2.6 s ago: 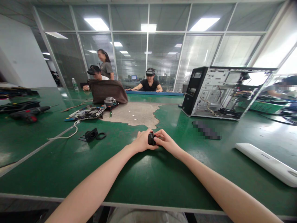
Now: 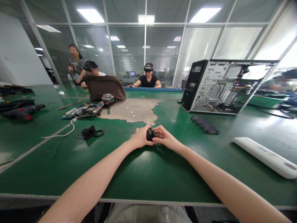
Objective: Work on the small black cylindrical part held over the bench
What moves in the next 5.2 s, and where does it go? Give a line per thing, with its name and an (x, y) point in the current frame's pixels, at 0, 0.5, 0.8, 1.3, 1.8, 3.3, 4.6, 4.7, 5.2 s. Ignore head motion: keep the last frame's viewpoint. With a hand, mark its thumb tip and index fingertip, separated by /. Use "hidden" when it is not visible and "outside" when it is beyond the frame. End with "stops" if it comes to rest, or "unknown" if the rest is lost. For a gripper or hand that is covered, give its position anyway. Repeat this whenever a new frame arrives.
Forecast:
right hand: (153, 140)/(154, 132) (156, 136)/(156, 130) (153, 138)/(153, 132) (153, 133)/(152, 132) stops

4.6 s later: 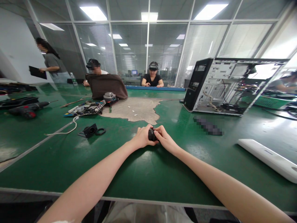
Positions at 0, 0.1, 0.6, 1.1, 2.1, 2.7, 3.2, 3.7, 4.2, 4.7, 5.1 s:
right hand: (155, 132)/(155, 133) (155, 132)/(155, 133) (155, 132)/(155, 132) (155, 134)/(154, 132) (155, 137)/(154, 133) (156, 138)/(156, 133) (155, 138)/(156, 133) (155, 136)/(155, 132) (156, 135)/(156, 130) stops

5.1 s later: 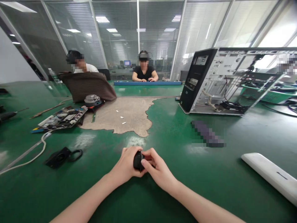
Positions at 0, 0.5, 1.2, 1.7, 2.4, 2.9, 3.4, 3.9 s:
left hand: (142, 169)/(143, 152) (144, 174)/(142, 156) stops
right hand: (143, 161)/(142, 158) (140, 169)/(141, 164) (140, 165)/(141, 161) (140, 167)/(142, 162) (140, 164)/(142, 158) (140, 164)/(142, 159) (140, 165)/(142, 161) (140, 168)/(142, 163)

